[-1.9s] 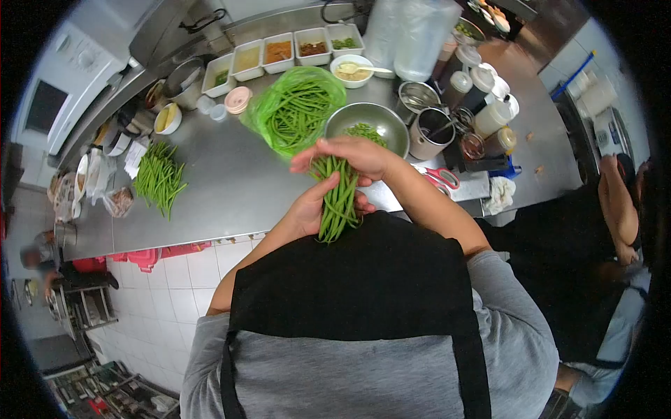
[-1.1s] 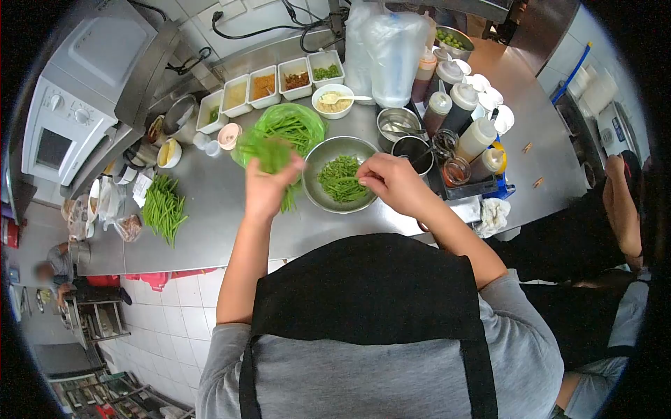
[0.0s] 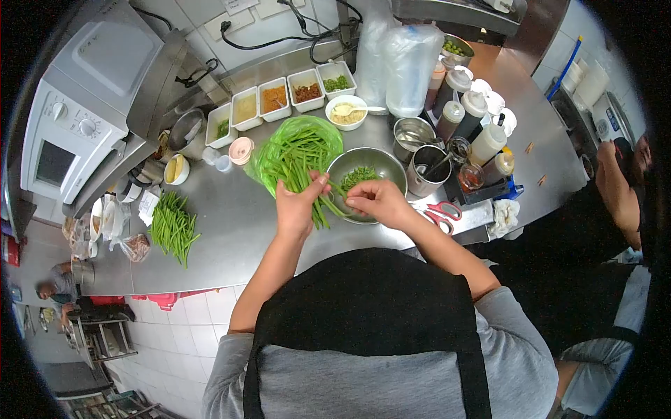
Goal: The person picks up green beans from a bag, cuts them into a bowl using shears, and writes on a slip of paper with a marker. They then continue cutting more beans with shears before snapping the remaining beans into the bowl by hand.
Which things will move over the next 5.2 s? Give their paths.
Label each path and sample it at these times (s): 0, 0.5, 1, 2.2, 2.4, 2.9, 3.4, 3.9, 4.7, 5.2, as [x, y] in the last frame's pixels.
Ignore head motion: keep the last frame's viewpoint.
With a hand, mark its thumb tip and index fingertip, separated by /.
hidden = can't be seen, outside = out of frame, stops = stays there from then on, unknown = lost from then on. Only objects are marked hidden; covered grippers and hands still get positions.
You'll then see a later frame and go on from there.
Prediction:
bunch of green beans: [305, 186] [249, 233] [156, 207] hidden hidden hidden hidden hidden hidden hidden
bunch of green beans: hidden hidden hidden [335, 166] [298, 160] [295, 186] [333, 195] [321, 191] [335, 195] [242, 201]
left hand: [325, 179]/[313, 170] [266, 229]/[256, 220] [159, 214]/[149, 207] [354, 168]/[346, 156] [316, 151]/[307, 145] [310, 175]/[305, 170] [348, 197]/[326, 172] [345, 186]/[314, 168] [360, 196]/[337, 171] [250, 185]/[248, 187]
right hand: [350, 203]/[348, 201] [320, 197]/[323, 198] [357, 191]/[353, 180] [356, 174]/[347, 163] [354, 224]/[346, 201] [348, 178]/[327, 177] [340, 191]/[324, 187] [338, 185]/[319, 183] [342, 183]/[326, 181] outside

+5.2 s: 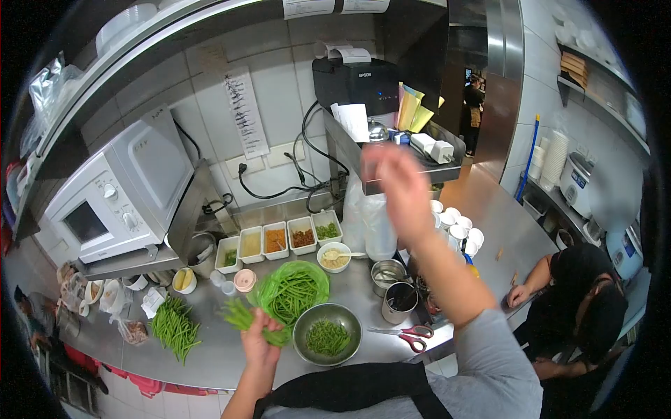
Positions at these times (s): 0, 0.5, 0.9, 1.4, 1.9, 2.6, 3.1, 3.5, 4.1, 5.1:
bunch of green beans: [253, 322] [222, 360] [201, 265] [234, 183] [234, 266] [177, 308] [180, 311] [267, 336] [294, 311] [322, 322]
white printed order slip: [349, 53] [349, 53] [344, 58] [284, 164] [270, 280] [254, 26] [255, 13] stops
white printed order slip: hidden hidden hidden [281, 222] [271, 324] [218, 296] [217, 292] [311, 317] [342, 297] [363, 321]
left hand: [260, 312]/[258, 313] [219, 350]/[219, 349] [207, 254]/[211, 243] [239, 162]/[251, 159] [248, 256]/[245, 252] [195, 299]/[182, 295] [204, 301]/[189, 297] [293, 336]/[283, 327] [319, 320]/[313, 302] [343, 322]/[336, 315]
right hand: [379, 168]/[369, 156] [360, 47]/[376, 36] [357, 56]/[343, 39] [320, 161]/[278, 148] [275, 260]/[261, 271] [266, 40]/[261, 22] [229, 125]/[245, 81] [309, 317]/[302, 277] [338, 320]/[331, 280] [373, 335]/[416, 281]

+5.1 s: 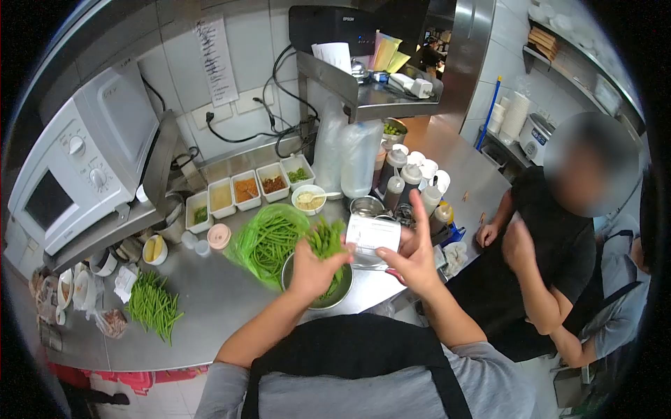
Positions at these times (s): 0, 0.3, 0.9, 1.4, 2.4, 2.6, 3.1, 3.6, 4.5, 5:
bunch of green beans: [327, 249] [301, 294] [266, 308] [282, 303] [330, 275] [330, 268] [319, 259] [323, 281] [328, 284] [314, 292]
white printed order slip: [372, 239] [462, 242] [553, 242] [584, 242] hidden hidden hidden hidden hidden hidden
left hand: [350, 246]/[341, 240] [321, 297]/[316, 292] [286, 311]/[284, 310] [299, 310]/[298, 311] [333, 277]/[320, 268] [337, 277]/[324, 262] [331, 264]/[315, 253] [338, 299]/[322, 271] [247, 394]/[243, 395] [326, 284]/[330, 282]
right hand: [388, 251]/[418, 195] [625, 219]/[630, 214] [558, 129]/[559, 132] [577, 164]/[576, 166] [322, 268]/[306, 273] [320, 271]/[304, 274] [312, 258]/[303, 263] [300, 272]/[302, 277] [302, 264]/[315, 271] [291, 265]/[299, 268]

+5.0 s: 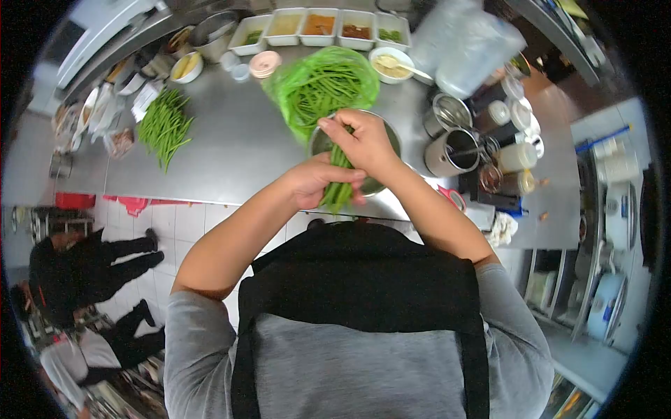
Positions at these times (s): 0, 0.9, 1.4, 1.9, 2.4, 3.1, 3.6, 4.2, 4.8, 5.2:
bunch of green beans: [340, 173] [333, 162] [339, 154] [334, 161] [335, 160] [334, 164] [331, 163] [341, 170] [344, 178] [344, 180]
red-handled kitchen shears: [449, 196] [443, 207] [392, 192] [386, 192] [388, 196] [386, 200] [397, 203] [384, 195] [386, 195] [394, 197]
left hand: [360, 172]/[366, 171] [341, 158]/[340, 159] [350, 149]/[348, 152] [347, 164]/[342, 158] [346, 165]/[340, 163] [347, 170]/[342, 165] [344, 174]/[341, 160] [353, 182]/[351, 169] [355, 195]/[352, 189] [351, 196]/[348, 192]
right hand: [329, 125]/[337, 134] [453, 226]/[458, 220] [398, 214]/[396, 214] [391, 211]/[393, 214] [396, 217]/[393, 218] [395, 220]/[394, 222] [412, 232]/[413, 224] [391, 227]/[397, 213] [398, 220]/[399, 216] [406, 218]/[406, 219]

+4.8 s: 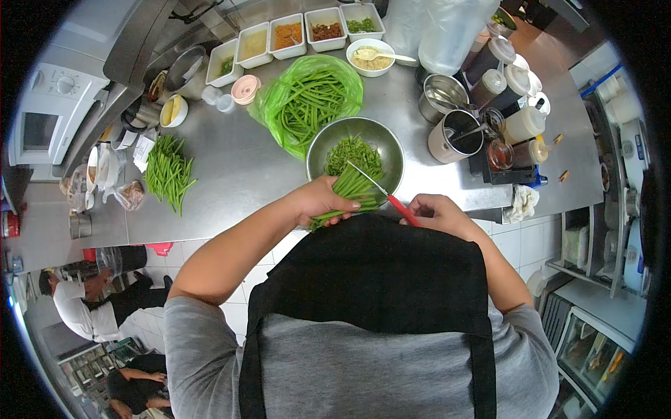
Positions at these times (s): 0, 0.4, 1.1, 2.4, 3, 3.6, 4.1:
bunch of green beans: [346, 193] [347, 193] [351, 191] [338, 195] [294, 203] [297, 206] [287, 206]
red-handled kitchen shears: [392, 200] [400, 201] [403, 190] hidden [426, 181] stops
left hand: [359, 208]/[357, 201] [357, 209]/[354, 204] [357, 208]/[355, 201] [357, 201]/[359, 188] [312, 199]/[314, 184] [320, 206]/[316, 191] [307, 203]/[299, 196]
right hand: [409, 223]/[410, 218] [417, 219]/[418, 220] [412, 207]/[415, 212] [362, 180]/[340, 152] [313, 147]/[302, 142] [320, 182]/[311, 174] [320, 189]/[310, 166]

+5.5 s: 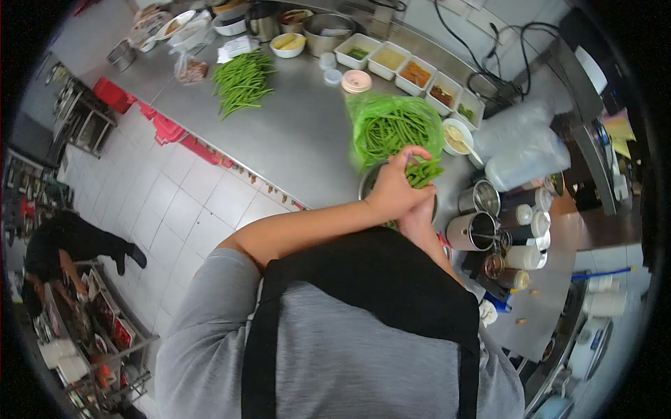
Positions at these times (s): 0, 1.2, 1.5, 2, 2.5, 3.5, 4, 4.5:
bunch of green beans: [417, 176] [432, 184] [431, 186] [424, 175] [427, 177] [435, 195] [420, 173] [432, 179]
left hand: [433, 187]/[424, 158] [437, 195]/[440, 166] [443, 195]/[445, 165] [437, 191]/[434, 161] [437, 194]/[433, 168] [446, 203]/[445, 176] [440, 172]/[427, 151] [446, 199]/[440, 173]

